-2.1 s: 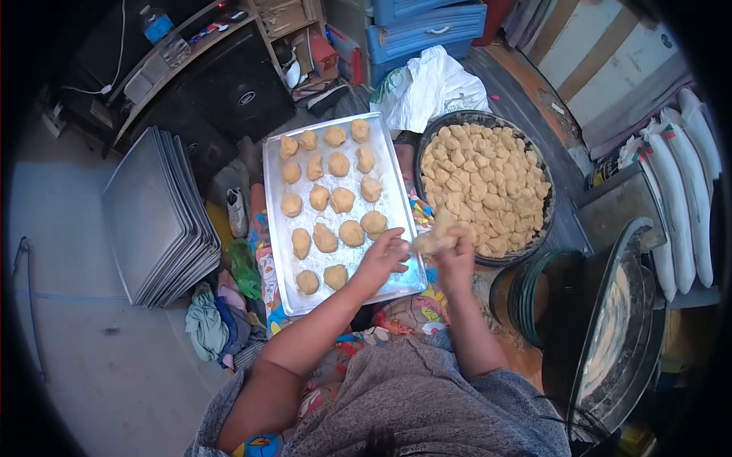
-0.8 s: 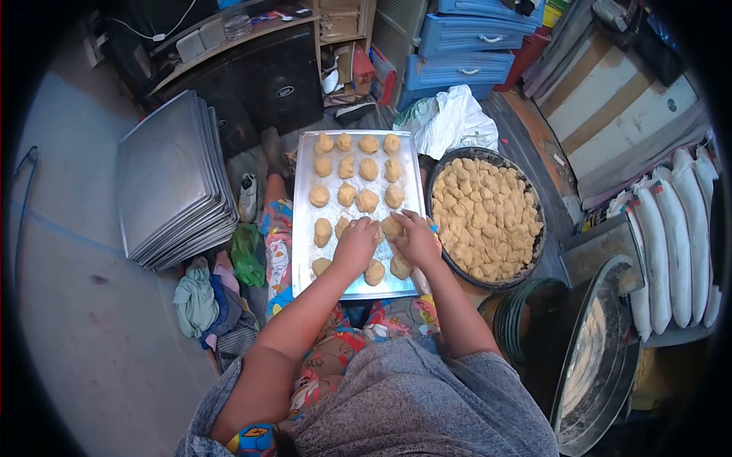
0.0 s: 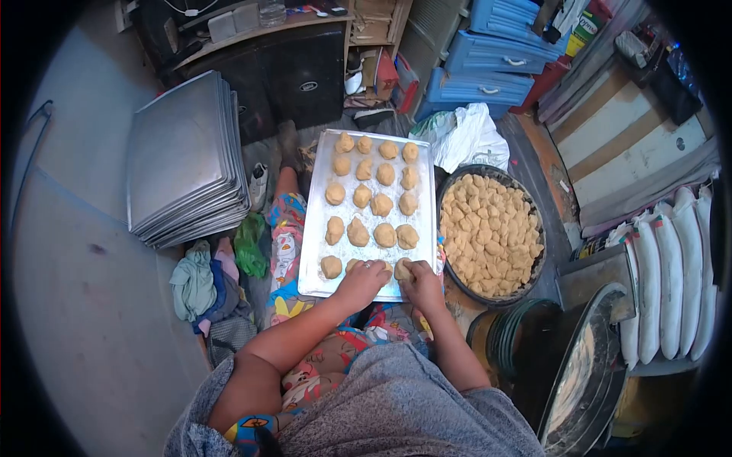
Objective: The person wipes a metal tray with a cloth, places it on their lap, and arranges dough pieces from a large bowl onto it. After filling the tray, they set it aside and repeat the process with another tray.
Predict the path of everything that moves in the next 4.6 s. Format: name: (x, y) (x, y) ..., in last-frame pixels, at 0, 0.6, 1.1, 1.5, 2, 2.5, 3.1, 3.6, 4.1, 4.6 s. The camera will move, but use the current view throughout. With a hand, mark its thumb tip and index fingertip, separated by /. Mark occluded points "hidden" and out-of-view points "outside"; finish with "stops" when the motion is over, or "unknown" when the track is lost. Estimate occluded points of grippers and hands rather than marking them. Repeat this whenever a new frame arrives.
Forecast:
metal baking tray: (175, 151) (175, 151) (175, 151) (175, 151) (176, 155) (204, 206) (365, 203) (374, 217) (400, 207) (378, 207)
left hand: (382, 286)/(387, 277) (381, 214)/(383, 208) (372, 223)/(357, 194) (244, 185)/(219, 161) (218, 195)/(209, 174) (253, 288)/(241, 260) (289, 236)/(289, 222) (305, 250)/(303, 242) (340, 183)/(327, 142) (369, 218)/(352, 191)
right hand: (402, 283)/(406, 263) (402, 211)/(407, 192) (389, 215)/(407, 194) (286, 255)/(281, 240) (276, 275)/(269, 262) (249, 227)/(241, 222) (429, 250)/(431, 240) (431, 252)/(442, 241) (472, 177)/(533, 141) (397, 215)/(421, 192)

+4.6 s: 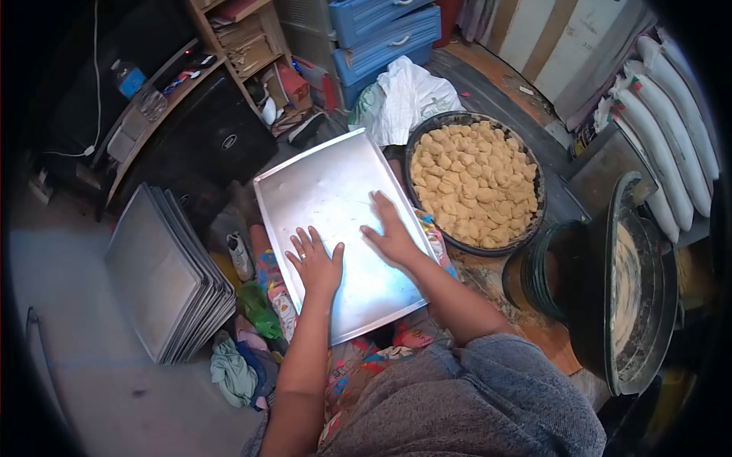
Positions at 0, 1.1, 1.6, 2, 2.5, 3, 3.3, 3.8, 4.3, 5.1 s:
left hand: (340, 245)/(310, 228) (427, 269)/(420, 242) (367, 283)/(345, 261) (355, 280)/(340, 264) (355, 286)/(338, 263) (396, 239)/(377, 224) (450, 188)/(436, 176) (460, 144)/(443, 138) (477, 190)/(462, 162) (470, 198)/(473, 163)
right hand: (362, 231)/(374, 194) (445, 218)/(466, 197) (388, 282)/(388, 255) (388, 277)/(387, 261) (391, 287)/(385, 261) (450, 230)/(443, 205) (497, 175)/(510, 156) (485, 168)/(504, 153) (479, 196)/(488, 170) (485, 199)/(482, 169)

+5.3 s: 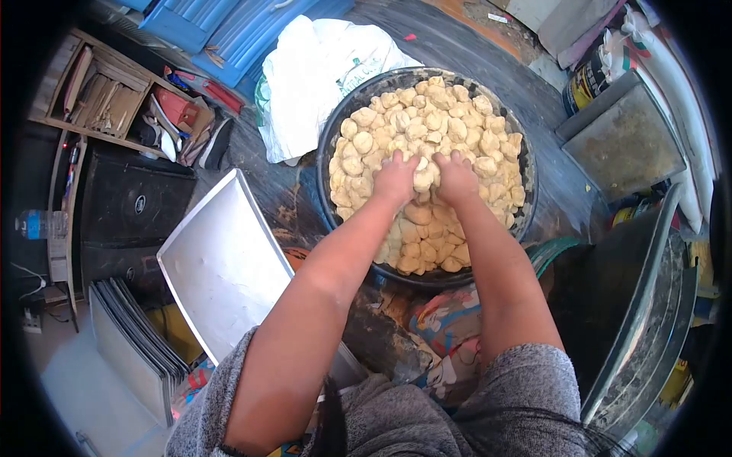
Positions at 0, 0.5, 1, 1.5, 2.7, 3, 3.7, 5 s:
heap of dough pieces: (426, 174) (362, 198) (230, 372) (236, 378) (216, 380) stops
round dough piece: hidden hidden hidden hidden (210, 320) (159, 282) (171, 263) (172, 263)
elongated dough piece: hidden hidden hidden hidden (231, 293) (168, 247) (183, 252) (183, 252)
left hand: (415, 199)/(416, 160) (376, 225)/(348, 171) (253, 365)/(223, 346) (253, 384)/(233, 362) (215, 332)/(207, 314) (155, 288)/(154, 277) (177, 274)/(163, 260) (218, 239)/(214, 225)
right hand: (442, 190)/(436, 158) (419, 200)/(385, 146) (268, 362)/(230, 340) (283, 352)/(257, 339) (232, 298)/(227, 286) (169, 258)/(166, 243) (180, 250)/(175, 231) (256, 307)/(244, 282)

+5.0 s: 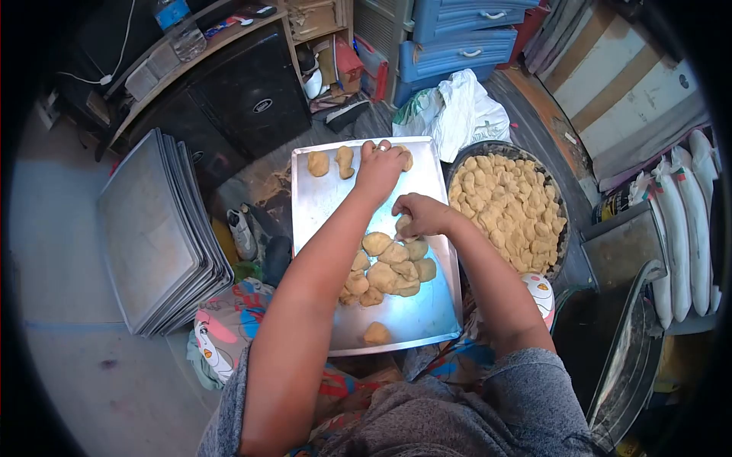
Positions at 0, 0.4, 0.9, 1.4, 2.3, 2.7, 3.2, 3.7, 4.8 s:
oval dough piece: (404, 224) (399, 215) (355, 197) stops
round dough piece: hidden hidden hidden hidden hidden hidden hidden (361, 256) (414, 191)
left hand: (399, 170)/(403, 159) (352, 223)/(342, 208) (315, 206)/(308, 197) (323, 197)/(323, 178) (373, 159)/(380, 155) (345, 161)/(339, 157) (318, 192)/(309, 183) (316, 170)/(304, 158) (353, 267)/(353, 258)
right hand: (403, 236)/(398, 214) (401, 233)/(402, 210) (364, 228)/(364, 205) (373, 199)/(376, 180) (402, 169)/(401, 146) (380, 210)/(374, 184) (354, 212)/(348, 196) (358, 261)/(354, 251) (396, 272)/(392, 256)

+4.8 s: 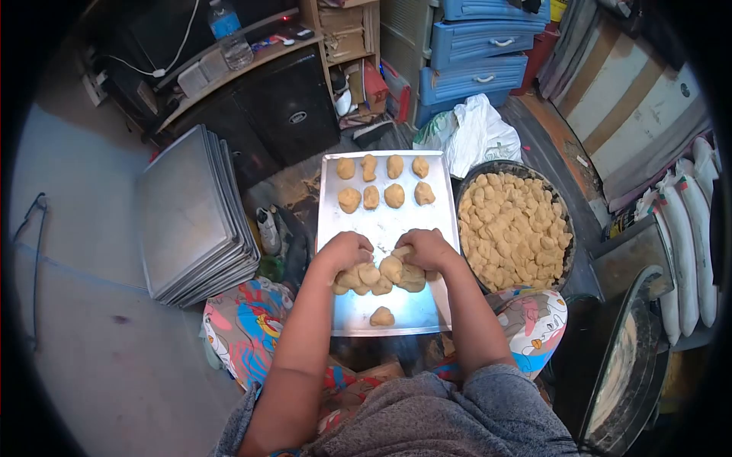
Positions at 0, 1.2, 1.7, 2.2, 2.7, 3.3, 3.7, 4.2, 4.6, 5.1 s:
round dough piece: hidden hidden hidden hidden (365, 276) (348, 258) (346, 259) stops
round dough piece: hidden hidden hidden hidden (390, 272) (367, 263) (372, 262) stops
round dough piece: hidden hidden hidden hidden hidden (388, 293) (398, 261) stops
round dough piece: hidden hidden hidden hidden hidden hidden hidden (434, 280) (434, 287) (435, 294)
left hand: (367, 254)/(367, 248) (351, 230)/(348, 216) (384, 239)/(386, 231) (365, 266)/(360, 254) (367, 282)/(360, 270) (350, 261)/(346, 247) (375, 267)/(369, 258) (364, 252)/(362, 244) (376, 282)/(373, 272) (409, 302)/(411, 295)
right hand: (404, 262)/(402, 248) (403, 236)/(407, 221) (425, 223)/(430, 217) (404, 257)/(414, 240) (391, 280)/(387, 265) (393, 304)/(385, 284) (404, 265)/(411, 245) (432, 253)/(436, 245) (430, 294)/(434, 281) (426, 273)/(431, 253)

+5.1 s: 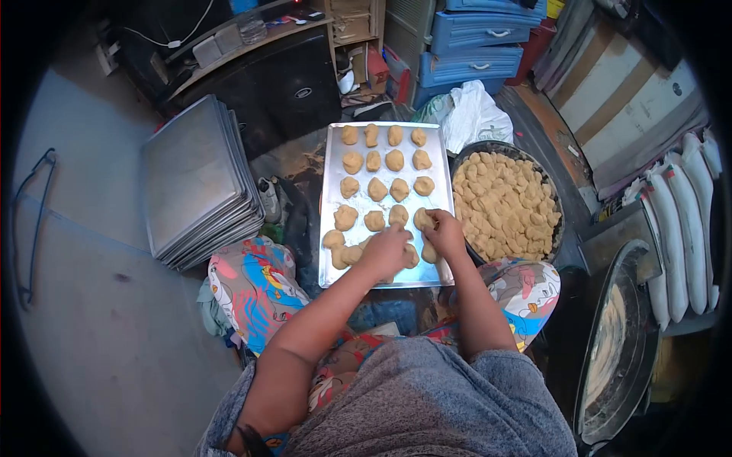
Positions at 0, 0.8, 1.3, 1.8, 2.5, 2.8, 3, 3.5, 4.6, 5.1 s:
small clump of dough pieces: (350, 255) (350, 255) (350, 255) (350, 255) (356, 262) (353, 269) (349, 271) (371, 273) (373, 289) (397, 280)
left hand: (408, 254)/(409, 248) (401, 196)/(400, 193) (380, 218)/(375, 211) (413, 261)/(409, 253) (351, 271)/(356, 254) (346, 277)/(344, 264) (348, 282)/(342, 272) (368, 277)/(355, 266) (354, 254)/(349, 243) (378, 263)/(377, 251)
right hand: (423, 230)/(428, 213) (424, 190)/(426, 168) (423, 223)/(427, 204) (424, 253)/(427, 241) (371, 284)/(371, 268) (372, 280)/(371, 267) (371, 279)/(366, 262) (383, 265)/(377, 251) (370, 298)/(373, 262) (391, 289)/(393, 264)

